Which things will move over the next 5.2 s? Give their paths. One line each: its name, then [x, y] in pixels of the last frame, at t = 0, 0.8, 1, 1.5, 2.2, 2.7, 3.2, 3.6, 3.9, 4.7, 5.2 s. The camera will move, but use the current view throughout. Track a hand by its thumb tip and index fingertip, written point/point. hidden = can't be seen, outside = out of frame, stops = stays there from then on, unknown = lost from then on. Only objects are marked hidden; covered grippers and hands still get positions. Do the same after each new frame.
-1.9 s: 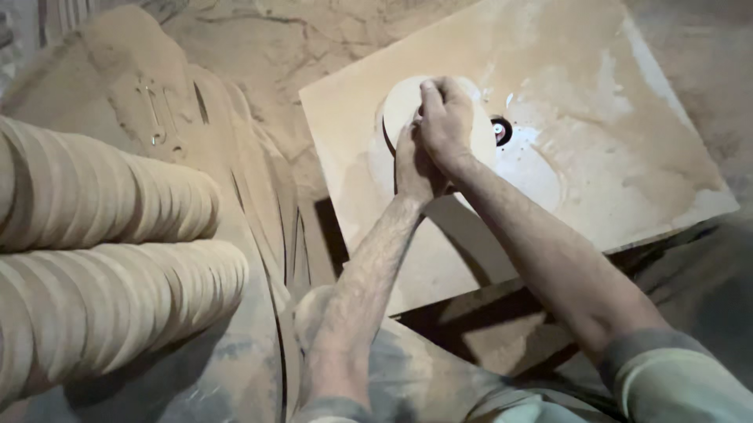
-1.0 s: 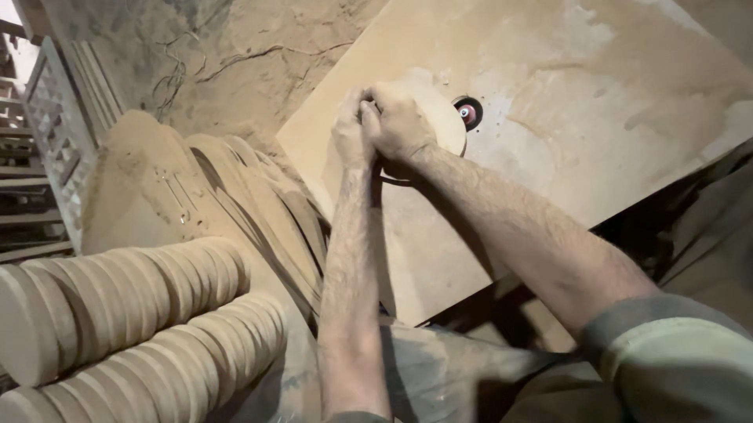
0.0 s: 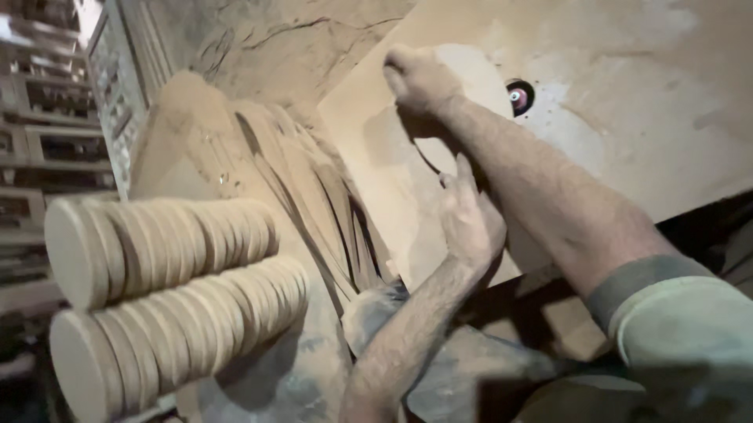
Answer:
oval wooden disc: [461, 115] [415, 303] [351, 328] [271, 383] [252, 377] stops
oval wooden disc: hidden outside outside outside outside outside outside [319, 388] [378, 320] [414, 246] [408, 227]
left hand: [479, 191]/[459, 152] [445, 328]/[394, 295] [333, 360]/[359, 302] outside/[268, 372] outside/[232, 420] outside outside [333, 348]/[310, 326] [377, 295]/[354, 263] [436, 281]/[420, 215] [425, 277]/[421, 204]
right hand: [389, 70]/[386, 64] [392, 271]/[392, 259] [405, 293]/[395, 276] [474, 241]/[475, 229] [505, 235]/[508, 227] [507, 249]/[511, 237] [467, 293]/[464, 272] [439, 315]/[418, 265] [469, 271]/[456, 237] [471, 290]/[453, 244] [455, 284]/[456, 236]

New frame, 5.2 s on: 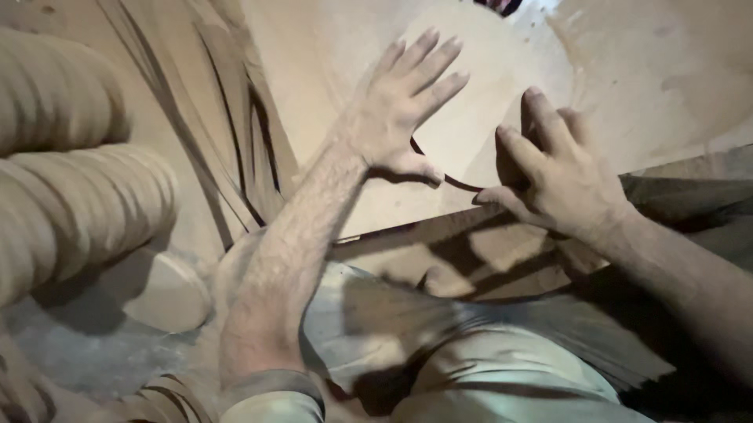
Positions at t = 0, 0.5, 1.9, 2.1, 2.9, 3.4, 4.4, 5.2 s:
oval wooden disc: [468, 94] [453, 93] [467, 103] [471, 112] [479, 126] [471, 126] [426, 120] [475, 119]
left hand: [440, 184]/[460, 73] [429, 173]/[462, 68] [473, 170]/[437, 61] [472, 169]/[433, 60] [490, 157]/[435, 53] [494, 137]/[429, 41] [489, 135]/[466, 93] [474, 150]/[474, 25]
right hand: [483, 197]/[503, 129] [474, 188]/[498, 125] [524, 157]/[509, 122] [531, 160]/[514, 123] [549, 148]/[524, 102] [534, 137]/[518, 110] [457, 25]/[466, 11] [477, 21]/[486, 4]

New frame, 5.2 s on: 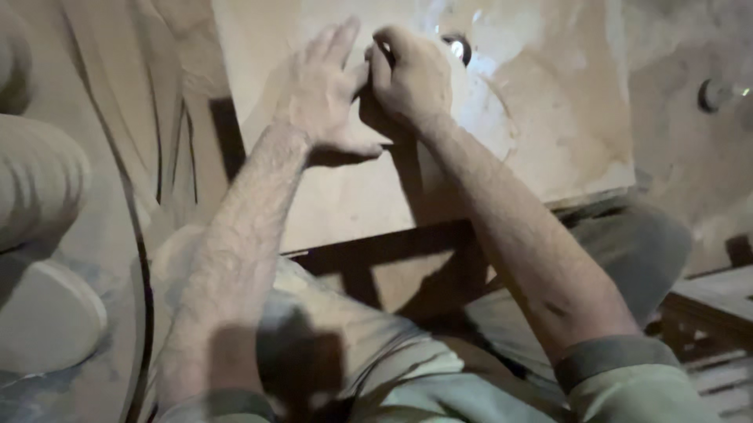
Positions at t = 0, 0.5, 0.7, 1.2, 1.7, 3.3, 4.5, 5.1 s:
oval wooden disc: [379, 85] [375, 104] [373, 106] [362, 86] [357, 111] [363, 66] [382, 44] [376, 28]
left hand: [377, 148]/[370, 51] [396, 154]/[363, 85] [395, 147]/[357, 93] [389, 142]/[358, 90] [386, 165]/[356, 129] [372, 95]/[358, 80] [413, 120]/[402, 38] [421, 100]/[389, 57]

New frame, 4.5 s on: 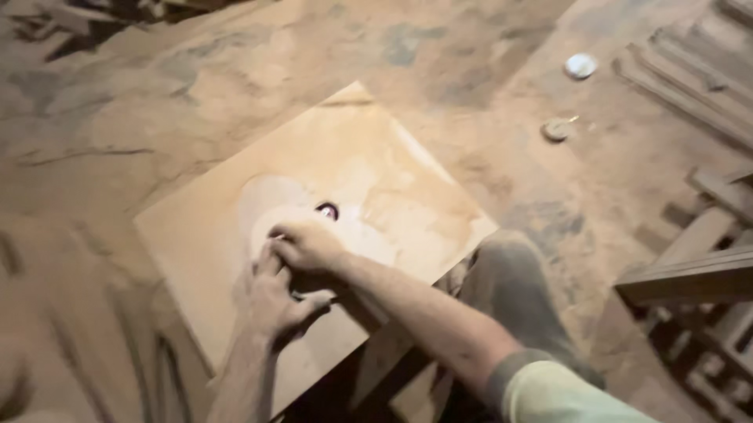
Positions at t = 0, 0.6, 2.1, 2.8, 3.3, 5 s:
oval wooden disc: [294, 261] [288, 252] [292, 252] [305, 265] [312, 270] hidden
left hand: [335, 299]/[306, 251] [341, 280]/[305, 263] [262, 244]/[253, 231] [321, 311]/[278, 262] [337, 316]/[282, 280] unknown
right hand: [277, 243]/[273, 235] [262, 221]/[260, 211] [257, 222]/[256, 217] [273, 241]/[273, 231] [259, 246]/[259, 241] unknown

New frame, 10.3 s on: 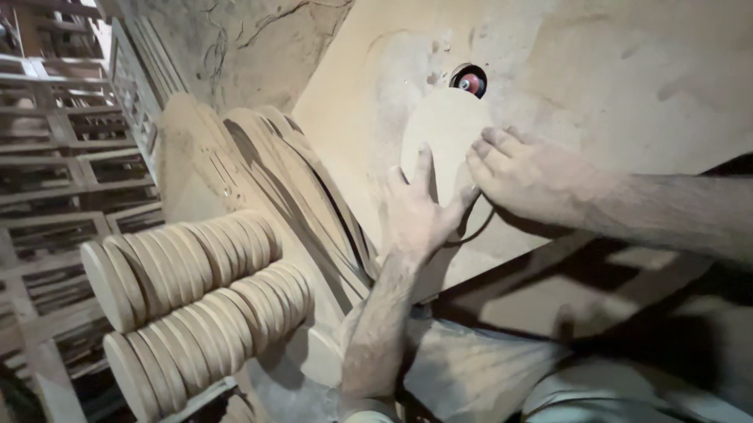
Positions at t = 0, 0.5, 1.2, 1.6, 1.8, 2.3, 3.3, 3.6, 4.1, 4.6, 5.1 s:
oval wooden disc: [447, 162] [440, 176] [431, 162] [421, 159] [408, 150] [404, 131] [419, 154] [419, 149] [425, 150] [370, 259] [375, 263]
left hand: [471, 194]/[421, 150] [443, 211]/[442, 161] [445, 198]/[426, 151] [446, 172]/[410, 130] [438, 158]/[395, 125] [434, 144]/[393, 106] [446, 180]/[398, 130] [444, 172]/[391, 135] [454, 198]/[402, 153] [376, 310]/[385, 258] [384, 292]/[381, 237]
right hand: [503, 180]/[474, 147] [491, 223]/[465, 170] [492, 213]/[452, 168] [488, 238]/[453, 172] [474, 205]/[443, 169] [469, 185]/[446, 148] [477, 205]/[452, 168] [474, 206]/[451, 170] [489, 228]/[438, 195] [409, 277]/[372, 233] [417, 304]/[364, 249]

